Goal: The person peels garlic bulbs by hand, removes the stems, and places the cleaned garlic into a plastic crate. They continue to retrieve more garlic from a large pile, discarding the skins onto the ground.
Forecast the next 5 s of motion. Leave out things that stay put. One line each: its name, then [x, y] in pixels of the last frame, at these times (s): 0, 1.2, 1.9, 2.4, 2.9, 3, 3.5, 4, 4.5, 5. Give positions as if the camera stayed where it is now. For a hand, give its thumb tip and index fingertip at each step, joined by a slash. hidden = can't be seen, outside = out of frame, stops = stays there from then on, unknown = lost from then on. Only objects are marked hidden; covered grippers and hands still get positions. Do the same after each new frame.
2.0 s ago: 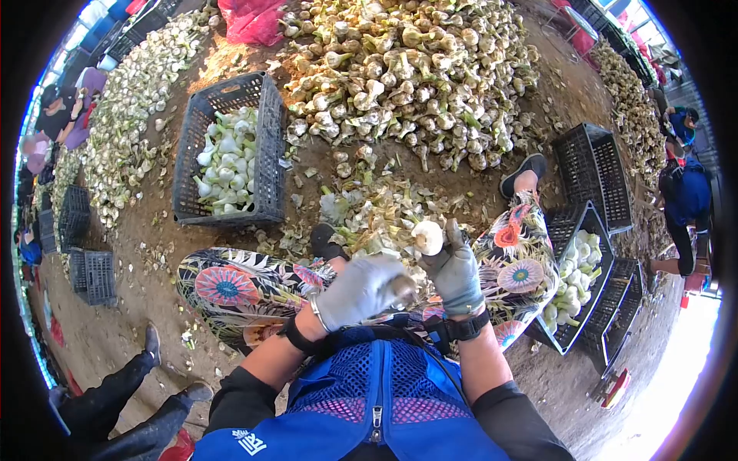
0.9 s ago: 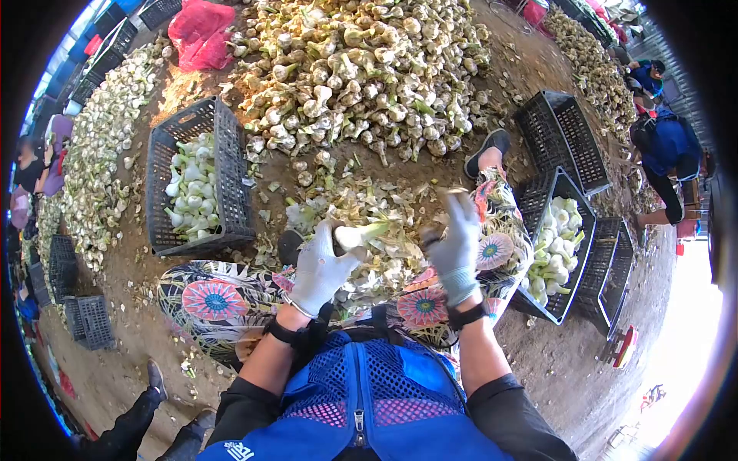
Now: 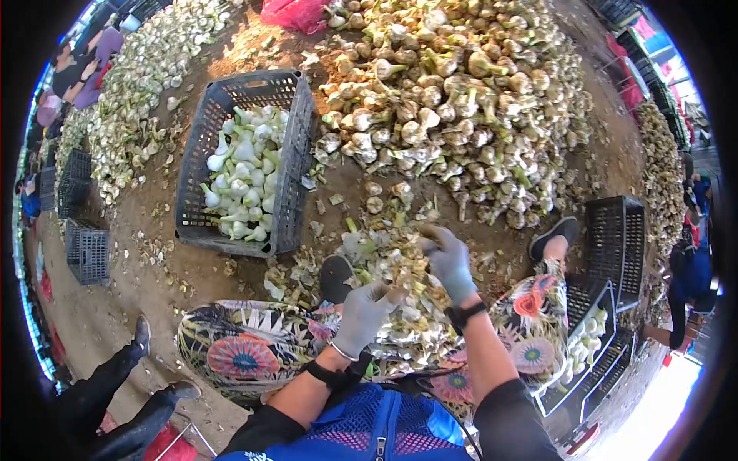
garlic bulb: [374, 205] [406, 292] [409, 293] [407, 298] [406, 304] [409, 307] [419, 324] [428, 323] [435, 304] [445, 305]
left hand: [401, 293]/[399, 299] [416, 324]/[413, 289] [413, 323]/[418, 295] [407, 311]/[410, 295] [395, 305]/[425, 313] [397, 309]/[428, 315] [428, 325]/[432, 315] [430, 339]/[423, 340] [409, 335]/[405, 310] [394, 324]/[398, 293]
right hand: [430, 246]/[426, 228] [427, 304]/[427, 290] [432, 314]/[431, 291] [421, 322]/[424, 300] [432, 327]/[433, 298] [435, 323]/[442, 292] [447, 339]/[444, 316] [449, 336]/[443, 331] [464, 317]/[459, 311] [467, 305]/[456, 316]

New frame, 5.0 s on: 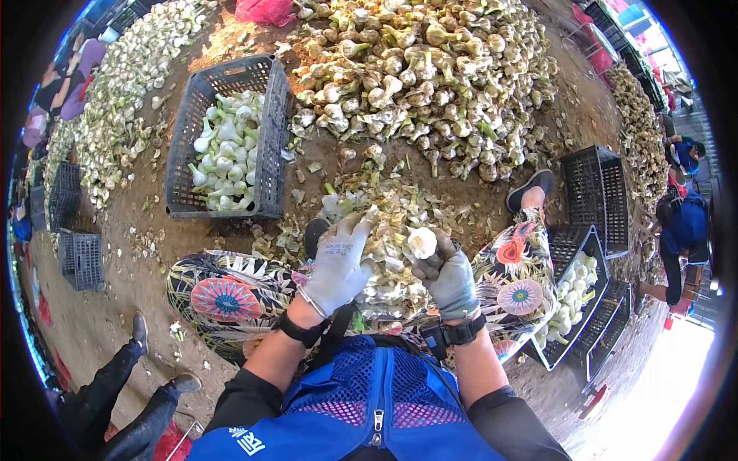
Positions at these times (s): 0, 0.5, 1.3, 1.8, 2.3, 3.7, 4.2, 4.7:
garlic bulb: [422, 242] [257, 168] hidden hidden hidden hidden hidden hidden
garlic bulb: [374, 152] [374, 152] [370, 213] [374, 223] [377, 234] [385, 248] [402, 240] [392, 235]
left hand: [372, 256]/[371, 222] [268, 189]/[285, 176] [383, 223]/[367, 194] [383, 231]/[376, 207] [364, 228]/[388, 224] [378, 231]/[394, 229] [408, 262]/[403, 223] [396, 243]/[392, 217]
right hand: [441, 231]/[431, 241] [397, 185]/[398, 176] [395, 195]/[389, 192] [396, 221]/[396, 222] [392, 229]/[396, 221] [414, 246]/[409, 235] [428, 238]/[421, 226] [414, 238]/[411, 228]

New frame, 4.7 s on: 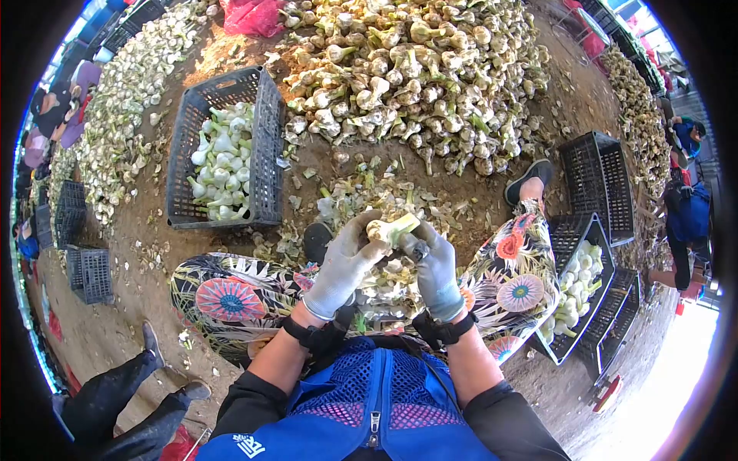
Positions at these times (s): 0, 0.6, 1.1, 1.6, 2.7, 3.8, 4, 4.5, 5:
garlic bulb: [382, 234] [391, 288] [391, 258] [398, 257] [400, 251] [409, 254] [417, 246] [292, 204] hidden
garlic bulb: [341, 158] [341, 158] [341, 158] [341, 158] [341, 158] [341, 158] [341, 158] [341, 158] [328, 149]
left hand: [383, 242]/[380, 216] [387, 258]/[401, 273] [371, 235]/[385, 228] [380, 249]/[384, 234] [389, 259]/[393, 242] [403, 265]/[407, 277] [389, 291]/[390, 278] [298, 216]/[308, 197] [340, 202]/[339, 198]
right hand: [401, 236]/[399, 226] [409, 250]/[394, 232] [406, 256]/[405, 237] [399, 263]/[407, 241] [412, 256]/[417, 240] [427, 243]/[417, 239] [437, 237]/[416, 236] [426, 212]/[419, 208] [333, 165]/[324, 158]

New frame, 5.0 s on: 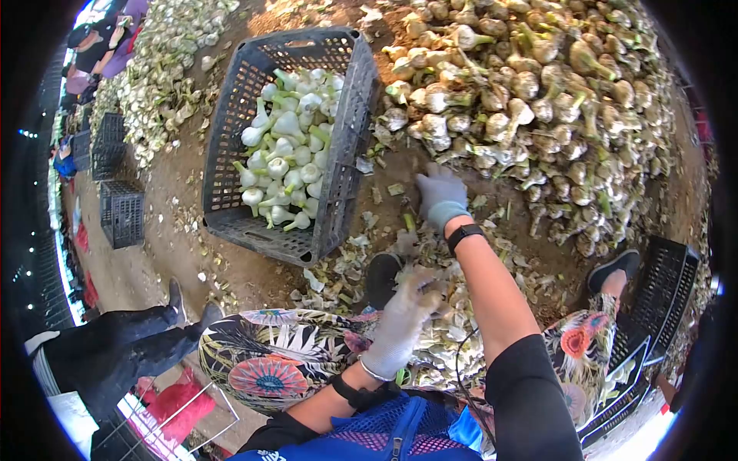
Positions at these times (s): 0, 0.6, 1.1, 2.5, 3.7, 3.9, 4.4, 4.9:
garlic bulb: [429, 173] [467, 331] [461, 402] [455, 403] [464, 364] [440, 409] [436, 459] [473, 458]
left hand: [435, 294]/[433, 273] [468, 344]/[463, 305] [453, 408]/[466, 365] [451, 381]/[466, 368] [465, 364]/[454, 316] [450, 410]/[451, 365] [444, 448]/[450, 428] [467, 449]/[478, 418]
right hand: [430, 196]/[421, 181] [484, 311]/[473, 307] [485, 388]/[486, 374] [578, 397]/[582, 386] [517, 323]/[503, 311] [469, 382]/[467, 359] [455, 420]/[466, 413] [510, 412]/[502, 398]

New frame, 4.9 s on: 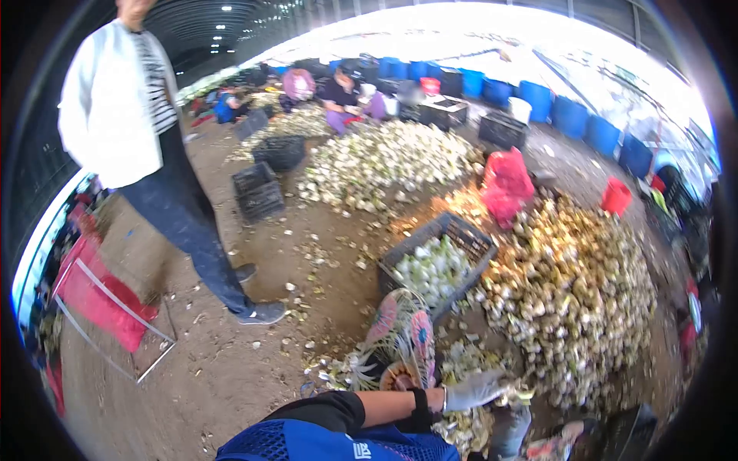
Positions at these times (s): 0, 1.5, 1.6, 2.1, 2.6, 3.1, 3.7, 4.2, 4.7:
garlic bulb: [511, 392] [526, 415] [527, 414] [517, 400] [513, 396] [507, 396] [503, 398] [499, 407] [521, 414]
left hand: [506, 387]/[509, 379] [495, 420]/[497, 414] [490, 421]/[490, 413] [514, 409]/[527, 388] [515, 401]/[520, 388] [514, 380]/[512, 395] [513, 382]/[509, 392] [508, 391]/[511, 401] [504, 380]/[503, 376]
right hand: [517, 404]/[513, 395] [542, 418]/[538, 418] [545, 417]/[540, 418] [528, 404]/[520, 405] [522, 403]/[519, 403] [516, 406]/[517, 401] [509, 408]/[513, 400] [511, 413]/[519, 403] [530, 427]/[527, 419]

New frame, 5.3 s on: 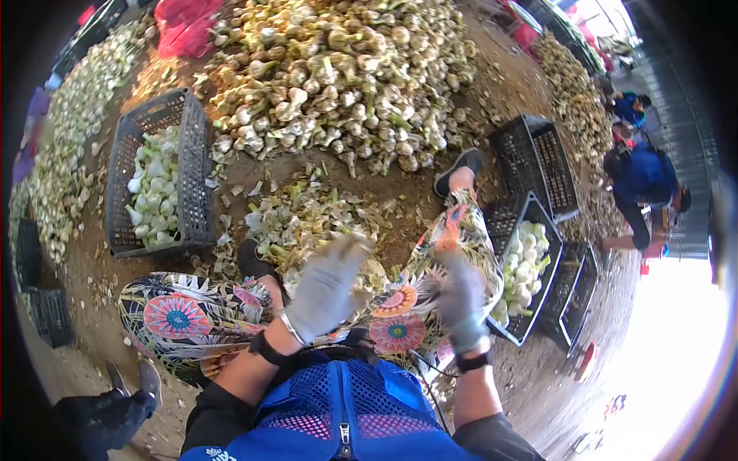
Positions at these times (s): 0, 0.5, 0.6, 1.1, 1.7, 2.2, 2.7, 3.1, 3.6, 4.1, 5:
garlic bulb: [348, 157] [348, 157] [353, 161] [310, 222] [298, 243] [304, 252] [304, 281] [324, 276] [355, 254] [336, 260] [315, 250]
left hand: [360, 290]/[360, 248] [321, 249]/[312, 239] [322, 244]/[313, 236] [307, 231]/[300, 208] [305, 255]/[294, 231] [297, 255]/[306, 239] [289, 260]/[317, 276] [310, 254]/[323, 253] [313, 274]/[309, 249] [326, 262]/[326, 252] [311, 251]/[312, 241]
right hand: [444, 287]/[441, 265] [357, 177]/[363, 172] [353, 173]/[361, 164] [324, 222]/[315, 210] [326, 240]/[323, 237] [326, 248]/[326, 246] [336, 267]/[322, 245] [361, 260]/[346, 245] [379, 237]/[372, 237] [352, 237]/[348, 240] [333, 254]/[329, 259]

